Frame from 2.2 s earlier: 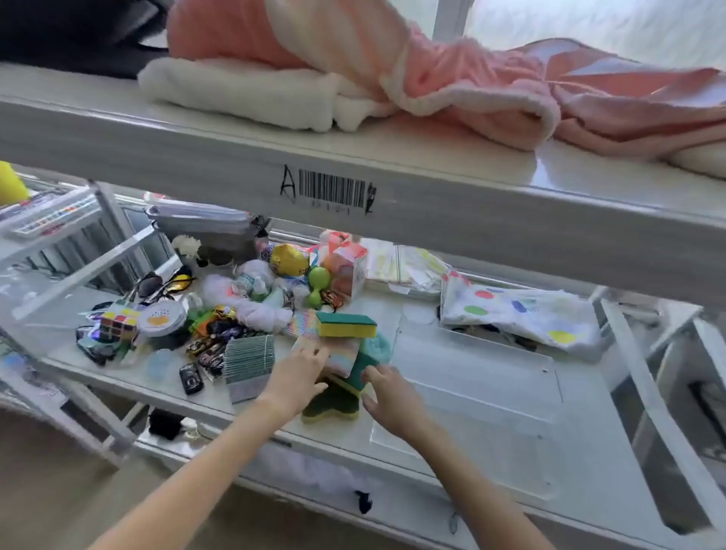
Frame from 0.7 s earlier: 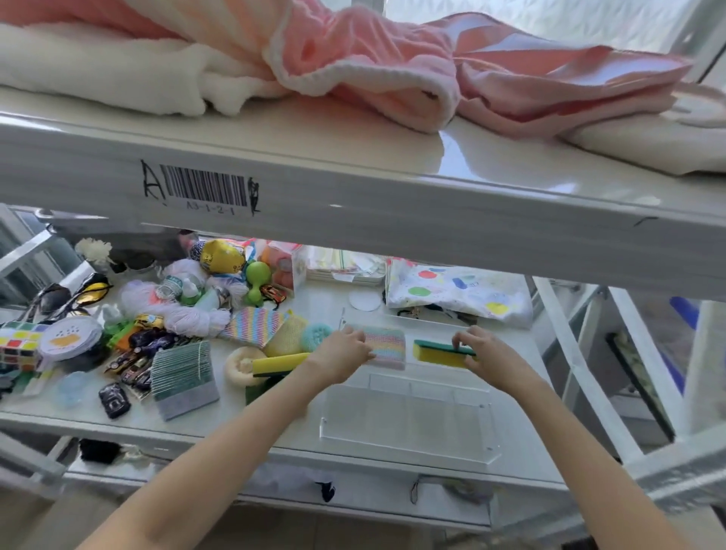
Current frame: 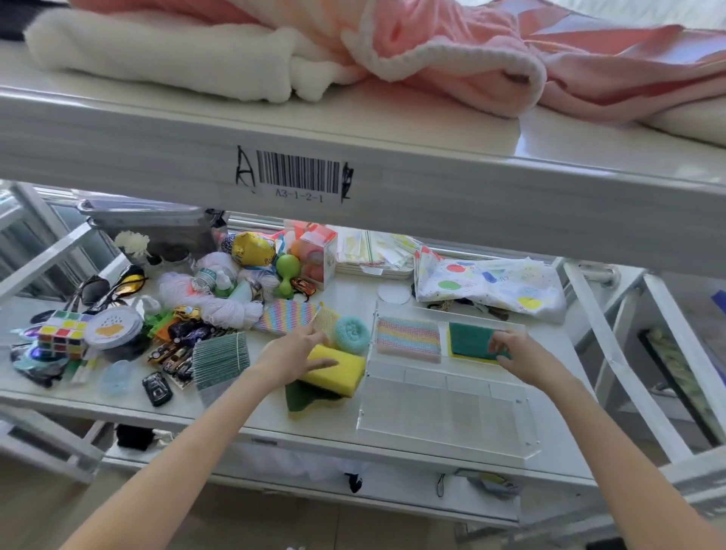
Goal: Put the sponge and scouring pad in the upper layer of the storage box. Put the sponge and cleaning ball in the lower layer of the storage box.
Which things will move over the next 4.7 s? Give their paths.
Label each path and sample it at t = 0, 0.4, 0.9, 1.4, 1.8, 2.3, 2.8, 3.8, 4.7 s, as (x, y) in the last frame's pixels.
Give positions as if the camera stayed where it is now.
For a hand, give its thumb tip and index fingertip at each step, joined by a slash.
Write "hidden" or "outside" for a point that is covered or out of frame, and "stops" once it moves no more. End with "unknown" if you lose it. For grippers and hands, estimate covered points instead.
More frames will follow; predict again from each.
thick yellow sponge: (335, 370) (327, 375) (270, 338) (244, 326) (288, 307) (431, 328) (419, 330) stops
rainbow striped sponge: (286, 316) (286, 316) (286, 316) (306, 299) (321, 285) (490, 339) (499, 335) (491, 343) (491, 343)
wavy green and yellow sponge: (309, 396) (309, 396) (309, 396) (309, 396) (309, 396) (309, 396) (309, 396) (404, 389) (423, 403)
beige cleaning ball: (279, 357) (279, 357) (279, 357) (279, 357) (279, 357) (279, 357) (279, 357) (346, 367) (382, 393)
left hand: (340, 362)/(324, 347) (324, 404)/(332, 354) (275, 361)/(273, 315) (254, 351)/(240, 309) (291, 333)/(276, 291) (420, 343)/(421, 313) (348, 331)/(347, 320) (353, 392)/(360, 348) (388, 373)/(378, 374)
right hand: (503, 357)/(492, 354) (388, 338)/(381, 333) (324, 356)/(316, 332) (297, 332)/(285, 311) (348, 303)/(337, 290) (519, 367)/(506, 351) (450, 335)/(439, 324) (413, 406)/(400, 366) (414, 392)/(415, 376)

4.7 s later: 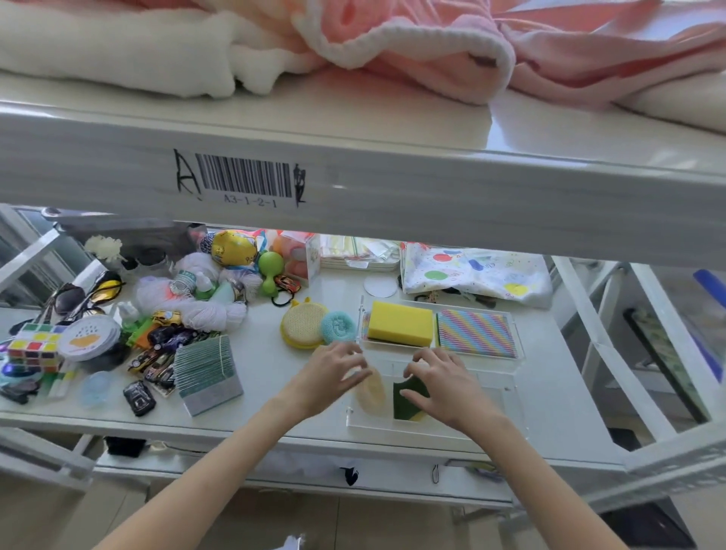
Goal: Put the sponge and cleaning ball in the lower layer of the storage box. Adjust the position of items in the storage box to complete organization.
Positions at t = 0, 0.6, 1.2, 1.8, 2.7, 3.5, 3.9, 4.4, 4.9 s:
thick yellow sponge: (400, 323) (400, 323) (400, 323) (400, 323) (400, 323) (401, 322) (462, 305) (532, 331) (538, 335)
wavy green and yellow sponge: (411, 398) (427, 395) stops
teal cleaning ball: (338, 328) (350, 329) (368, 331) (517, 404) (507, 410) stops
round yellow sponge: (303, 324) (309, 326) (306, 322) (484, 397) (473, 394) (464, 394) stops
left hand: (375, 371)/(365, 371) (313, 356)/(318, 307) (319, 348)/(300, 300) (487, 414)/(484, 372) (485, 411)/(478, 386) (388, 331)/(381, 304) (443, 318)/(440, 286) (458, 348)/(464, 326) (468, 325)/(468, 321)
right hand: (401, 388)/(402, 371) (333, 333)/(332, 309) (352, 360)/(362, 305) (507, 426)/(509, 392) (504, 411)/(499, 391) (412, 340)/(410, 310) (470, 326)/(469, 294) (543, 354)/(540, 323) (548, 359)/(542, 327)

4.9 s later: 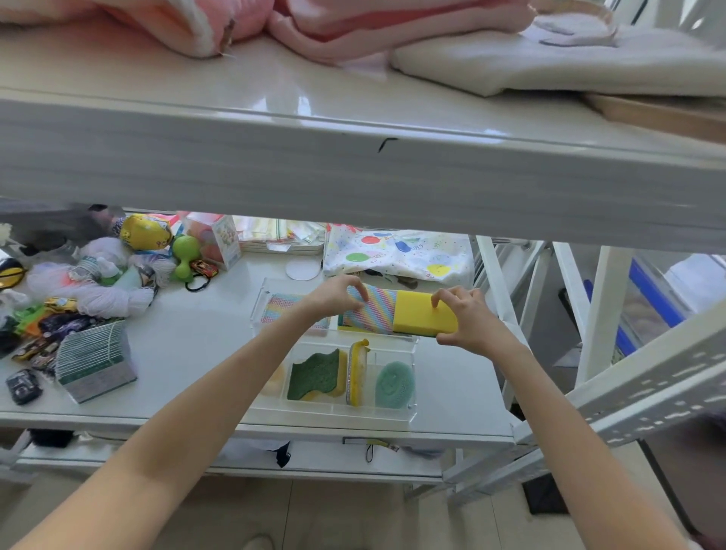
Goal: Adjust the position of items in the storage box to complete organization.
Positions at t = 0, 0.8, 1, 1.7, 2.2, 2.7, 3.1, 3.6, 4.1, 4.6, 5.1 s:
thick yellow sponge: (425, 313) (355, 306) (357, 305) (357, 306) (359, 306) stops
rainbow striped sponge: (370, 307) (291, 302) (298, 303) (305, 306) (307, 307) (306, 307) (292, 307) stops
wavy green and yellow sponge: (316, 375) (316, 375) (316, 375) (316, 375) (316, 375) (316, 375) (316, 375) (309, 375) (294, 369) (299, 372) (299, 372)
beige cleaning ball: (273, 380) (273, 380) (273, 380) (273, 380) (273, 380) (273, 380) (273, 380) (272, 373) (270, 368) (262, 366) (261, 368)
round yellow sponge: (357, 373) (357, 373) (357, 373) (357, 373) (357, 373) (357, 373) (357, 373) (357, 373) (357, 373) (348, 370) (340, 366)
left hand: (363, 304)/(365, 300) (252, 288)/(276, 286) (258, 291)/(280, 288) (299, 319)/(311, 302) (286, 317)/(307, 299) (288, 316)/(306, 300) (281, 315)/(287, 305) (266, 373)/(268, 357) (264, 373)/(263, 360) stops
right hand: (437, 336)/(434, 305) (371, 322)/(363, 294) (372, 324)/(365, 296) (375, 327)/(369, 297) (384, 328)/(368, 296) (388, 326)/(369, 295) (347, 332)/(350, 311) (322, 390)/(315, 356) (289, 388)/(288, 354) (323, 359)/(336, 332) (334, 379)/(332, 372)

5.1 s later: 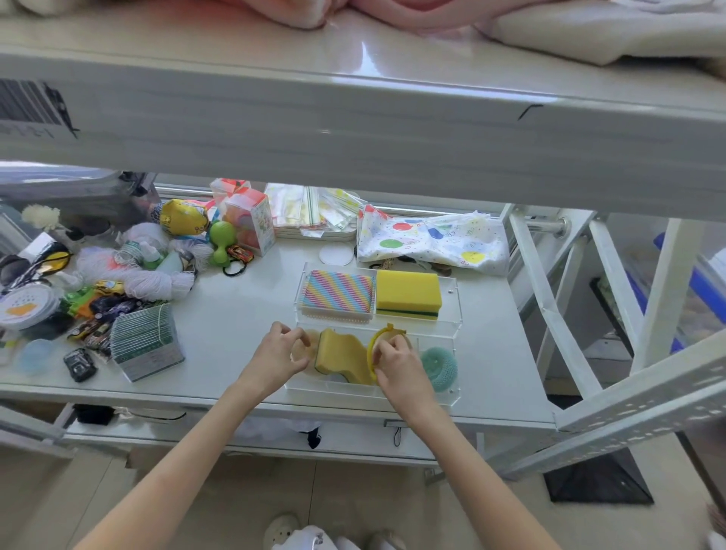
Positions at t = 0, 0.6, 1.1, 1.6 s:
right hand: (378, 362)/(376, 356) (424, 372)/(425, 350) (427, 367)/(417, 349) (433, 368)/(421, 363)

